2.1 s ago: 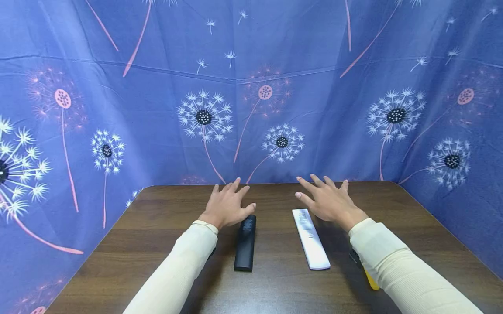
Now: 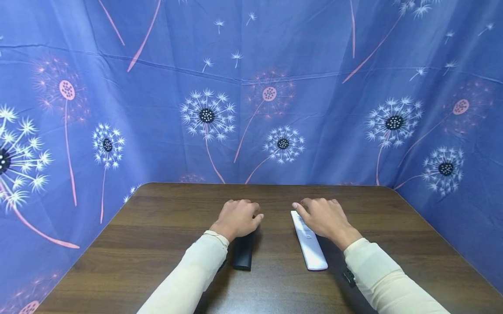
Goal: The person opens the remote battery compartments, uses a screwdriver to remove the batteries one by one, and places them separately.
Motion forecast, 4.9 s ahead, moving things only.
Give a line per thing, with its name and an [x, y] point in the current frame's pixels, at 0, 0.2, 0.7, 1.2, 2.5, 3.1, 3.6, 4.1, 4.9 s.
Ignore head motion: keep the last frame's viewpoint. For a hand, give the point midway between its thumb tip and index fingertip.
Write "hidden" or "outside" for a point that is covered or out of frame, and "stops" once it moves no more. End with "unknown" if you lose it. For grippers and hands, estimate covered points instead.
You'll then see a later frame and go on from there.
left hand: [266, 214] [266, 216] [271, 218] [278, 223] [293, 226] [305, 230] [310, 226] [311, 227] [311, 221]
right hand: [304, 206] [304, 206] [310, 210] [314, 213] [314, 220] [316, 221] [317, 226] [319, 226] [319, 223]

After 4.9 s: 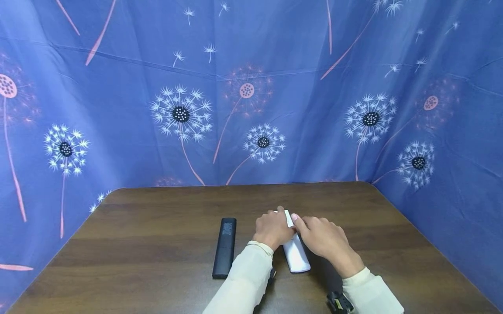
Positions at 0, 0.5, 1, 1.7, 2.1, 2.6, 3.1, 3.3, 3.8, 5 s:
white remote control: [292, 241] [292, 242] [292, 242] [287, 239] [287, 234] [290, 230] [292, 226] [293, 225] [294, 220] [287, 219]
left hand: [293, 221] [300, 227] [295, 224] [295, 230] [295, 225] [293, 215] [293, 213] [294, 212] [295, 206] [291, 200]

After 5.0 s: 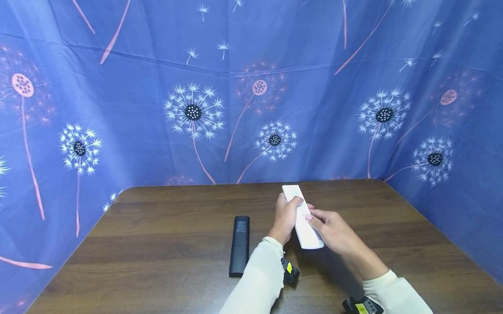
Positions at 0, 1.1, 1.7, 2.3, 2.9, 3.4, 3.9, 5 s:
right hand: [312, 217] [309, 219] [305, 220] [305, 221] [306, 221] [307, 225] [307, 226] [309, 229]

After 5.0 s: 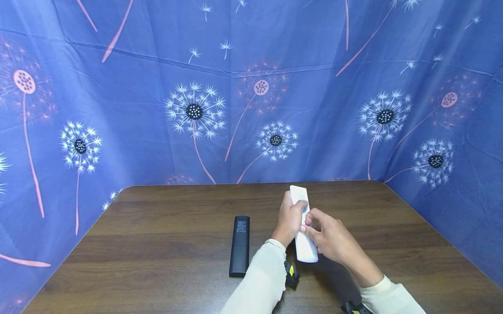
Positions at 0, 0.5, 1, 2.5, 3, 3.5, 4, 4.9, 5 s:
white battery cover: hidden hidden hidden [308, 236] [308, 235] [310, 238] [313, 245] [328, 263] [330, 265]
right hand: [310, 229] [310, 229] [310, 227] [310, 226] [312, 223] [314, 226] [319, 233] [329, 251] [330, 253]

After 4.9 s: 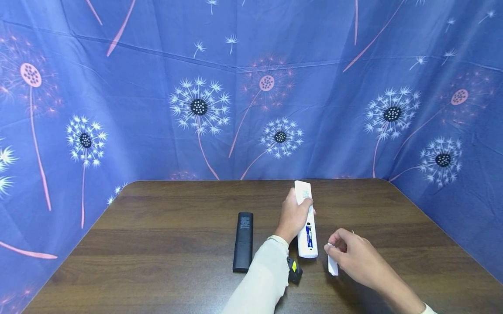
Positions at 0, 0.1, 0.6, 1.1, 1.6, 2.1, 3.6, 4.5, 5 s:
white battery cover: [332, 261] [334, 263] [342, 276] [352, 282] [356, 287] stops
right hand: [333, 250] [334, 252] [340, 264] [348, 270] [351, 274] [353, 275] [360, 256] [368, 256] [366, 259]

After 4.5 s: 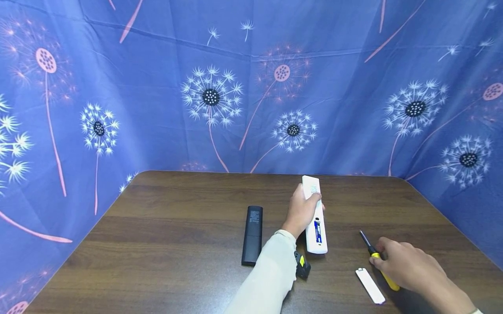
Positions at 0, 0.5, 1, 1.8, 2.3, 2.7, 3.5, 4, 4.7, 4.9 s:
yellow and black screwdriver: [378, 259] [374, 258] [372, 249] [363, 245] [361, 245] [357, 246] [351, 250] [348, 246] [346, 241] [344, 241]
right hand: [381, 258] [380, 260] [383, 255] [369, 246] [365, 247] [357, 249] [349, 253] [347, 252] [346, 246] [346, 246]

